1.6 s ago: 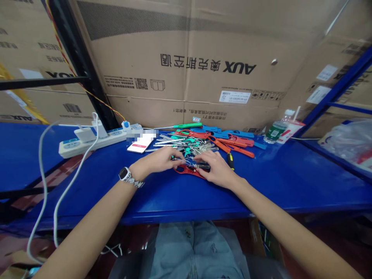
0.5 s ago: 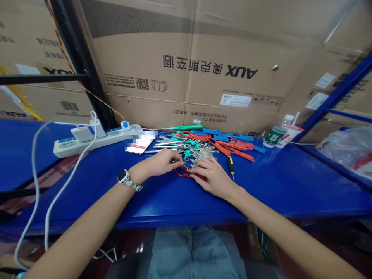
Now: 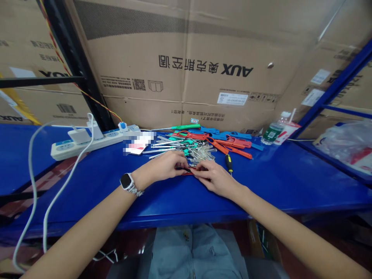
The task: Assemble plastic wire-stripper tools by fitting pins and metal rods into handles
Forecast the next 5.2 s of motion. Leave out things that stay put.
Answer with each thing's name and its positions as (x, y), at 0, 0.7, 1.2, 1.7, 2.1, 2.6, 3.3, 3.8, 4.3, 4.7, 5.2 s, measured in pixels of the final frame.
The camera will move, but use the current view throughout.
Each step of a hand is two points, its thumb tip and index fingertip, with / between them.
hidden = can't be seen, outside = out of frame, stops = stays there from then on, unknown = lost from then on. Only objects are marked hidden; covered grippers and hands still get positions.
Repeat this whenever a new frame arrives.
right hand: (195, 175)/(188, 175) (197, 178)/(192, 178) (197, 178)/(191, 179) (192, 168)/(192, 173) stops

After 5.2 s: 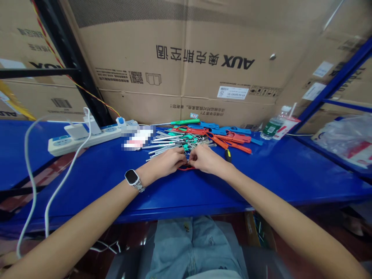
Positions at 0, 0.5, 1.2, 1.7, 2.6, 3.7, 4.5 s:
red handle shell with loop: (191, 167) (188, 168) (191, 168) (189, 168) (187, 168) (188, 164) (180, 164)
left hand: (184, 161)/(186, 165) (183, 163)/(184, 167) (185, 163)/(183, 167) (184, 164)/(184, 168) (174, 169)/(176, 167) (169, 164)/(169, 165) (169, 161)/(172, 162)
right hand: (191, 162)/(190, 165) (190, 164)/(191, 168) (192, 163)/(191, 167) (191, 163)/(190, 167) (189, 169)/(189, 171) (186, 165)/(184, 163) (174, 162)/(172, 164)

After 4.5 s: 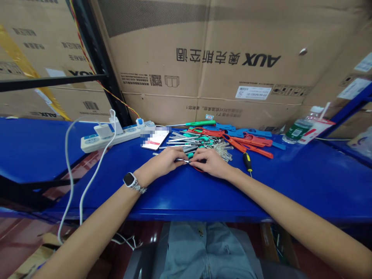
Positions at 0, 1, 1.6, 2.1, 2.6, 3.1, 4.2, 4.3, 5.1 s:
red handle shell with loop: (196, 165) (201, 165) (208, 173) (200, 168) stops
right hand: (190, 163)/(188, 165) (195, 163)/(194, 165) (192, 162)/(194, 164) (193, 164)/(191, 166) (194, 162)/(193, 165) (196, 164)/(193, 167) stops

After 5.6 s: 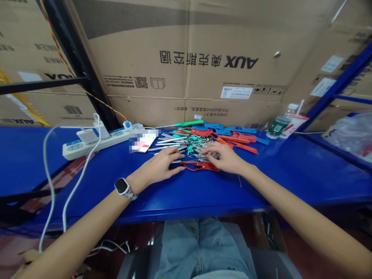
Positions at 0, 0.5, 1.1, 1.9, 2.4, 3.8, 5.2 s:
silver metal rod: (172, 163) (161, 163) (161, 164) hidden hidden (157, 172) (157, 171)
clear plastic insert: (205, 157) (205, 160) (206, 171) (205, 163) (206, 164) stops
left hand: (185, 167)/(186, 159) (202, 169)/(196, 163) (201, 170)/(197, 165) (200, 169)/(196, 164) (200, 169)/(198, 164) (201, 168)/(201, 166) (204, 169)/(203, 164)
right hand: (207, 155)/(200, 156) (207, 160)/(204, 160) (208, 167)/(204, 165) (204, 162)/(199, 160) (205, 163)/(203, 165) (207, 165)/(203, 164) (208, 166)/(202, 165)

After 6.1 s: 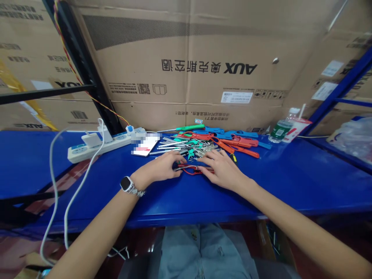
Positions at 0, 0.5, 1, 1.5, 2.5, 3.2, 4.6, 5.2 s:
silver metal rod: hidden hidden hidden (160, 168) (159, 169) (156, 169) (162, 169) (169, 168)
left hand: (180, 171)/(187, 165) (179, 170)/(187, 168) (178, 167)/(185, 167) (185, 166)/(187, 168) (188, 169)/(189, 169) (189, 167)/(191, 171) (183, 171)/(190, 166) (177, 169)/(184, 166)
right hand: (198, 168)/(195, 163) (192, 167)/(190, 169) (193, 168)/(189, 169) (193, 167)/(190, 169) (196, 171)/(195, 174) (195, 167)/(194, 169) stops

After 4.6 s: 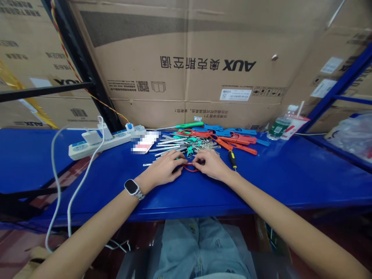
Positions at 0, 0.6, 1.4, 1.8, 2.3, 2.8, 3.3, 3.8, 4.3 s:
red handle shell with loop: (194, 167) (197, 165) (196, 165) (203, 166) stops
silver metal rod: (161, 164) (168, 163) (167, 163) (168, 162) stops
red handle cover half: (196, 134) (196, 134) (196, 134) (196, 134) (194, 131) (202, 130) (206, 143) (214, 143) (217, 143)
left hand: (182, 167)/(189, 163) (176, 165)/(183, 162) (178, 165)/(184, 163) (182, 163)/(188, 158) (187, 137)/(190, 138) (194, 146)/(196, 147) (203, 171)/(205, 172) (189, 151)/(192, 152) (183, 149)/(185, 150)
right hand: (194, 163)/(193, 166) (194, 162)/(194, 165) (195, 163)/(193, 165) (198, 152)/(195, 154) (193, 135)/(194, 133) (206, 135)/(202, 133) (212, 146)/(205, 141) (215, 150)/(214, 140) (190, 150)/(188, 149)

